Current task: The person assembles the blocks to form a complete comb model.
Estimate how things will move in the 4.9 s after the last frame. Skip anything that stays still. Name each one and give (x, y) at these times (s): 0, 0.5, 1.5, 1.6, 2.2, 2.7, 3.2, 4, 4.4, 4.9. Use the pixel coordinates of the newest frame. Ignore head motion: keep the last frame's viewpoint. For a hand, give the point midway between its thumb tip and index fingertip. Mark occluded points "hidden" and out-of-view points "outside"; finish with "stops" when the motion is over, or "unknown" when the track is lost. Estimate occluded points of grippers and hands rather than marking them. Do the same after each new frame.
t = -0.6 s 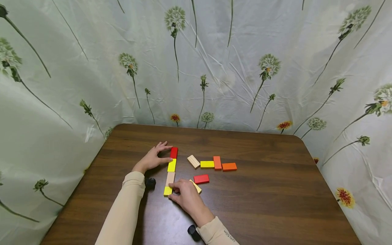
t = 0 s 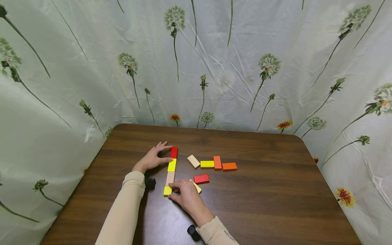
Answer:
pale yellow wooden block: (196, 186) (196, 186) (196, 186) (196, 186) (190, 185) (193, 184) (195, 185) (198, 192) (196, 194) (196, 195)
right hand: (166, 193) (166, 193) (168, 194) (168, 193) (181, 187) (186, 186) (188, 187) (193, 194) (192, 197) (192, 197)

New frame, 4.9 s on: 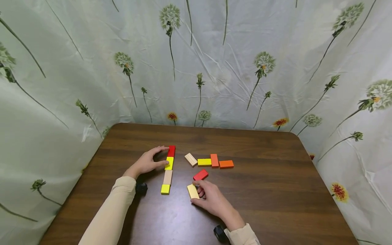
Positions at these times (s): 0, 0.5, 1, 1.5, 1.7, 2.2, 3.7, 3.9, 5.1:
pale yellow wooden block: (193, 192) (193, 193) (193, 193) (187, 200) (185, 201) (177, 207) (167, 206) (166, 205) (163, 202)
left hand: (166, 156) (164, 177) (164, 187) (164, 188) (164, 188) (163, 188) (163, 186) stops
right hand: (190, 195) (190, 197) (190, 196) (185, 204) (183, 206) (174, 211) (167, 209) (166, 209) (163, 206)

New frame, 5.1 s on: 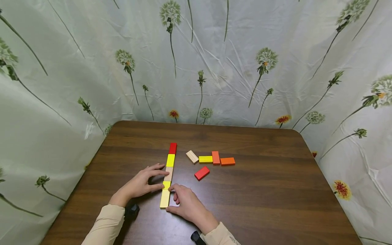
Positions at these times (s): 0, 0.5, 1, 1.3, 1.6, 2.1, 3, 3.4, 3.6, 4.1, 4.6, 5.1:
right hand: (165, 202) (164, 202) (164, 202) (164, 202) (164, 202) (166, 200) (191, 186) (201, 177) stops

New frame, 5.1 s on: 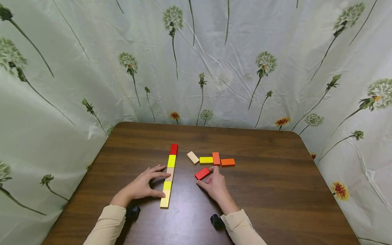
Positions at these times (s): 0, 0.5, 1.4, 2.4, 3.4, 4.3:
red wooden block: (202, 174) (202, 174) (200, 179) (172, 213) (163, 218) (163, 216)
right hand: (201, 177) (202, 177) (200, 183) (172, 217) (161, 221) (160, 221)

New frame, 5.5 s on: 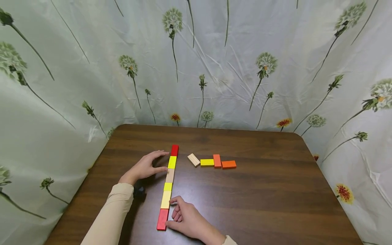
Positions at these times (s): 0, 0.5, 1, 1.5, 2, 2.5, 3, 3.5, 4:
natural beige wooden block: (194, 160) (194, 160) (194, 160) (194, 160) (194, 160) (193, 159) (193, 155) (189, 150) (187, 150)
right hand: (164, 216) (166, 213) (174, 205) (195, 166) (194, 161) (194, 163) (193, 158) (190, 153) (187, 151)

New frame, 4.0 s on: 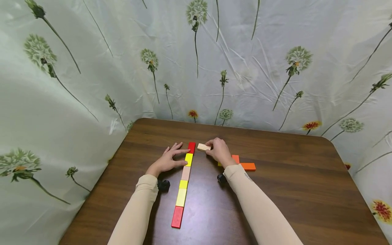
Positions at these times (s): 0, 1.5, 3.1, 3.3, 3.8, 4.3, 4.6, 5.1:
bright yellow wooden block: (220, 164) (220, 164) (220, 164) (225, 164) (225, 162) (218, 158) (213, 157) (204, 158)
right hand: (204, 149) (203, 147) (225, 163) (226, 165) (226, 164) (220, 160) (215, 160) (206, 160)

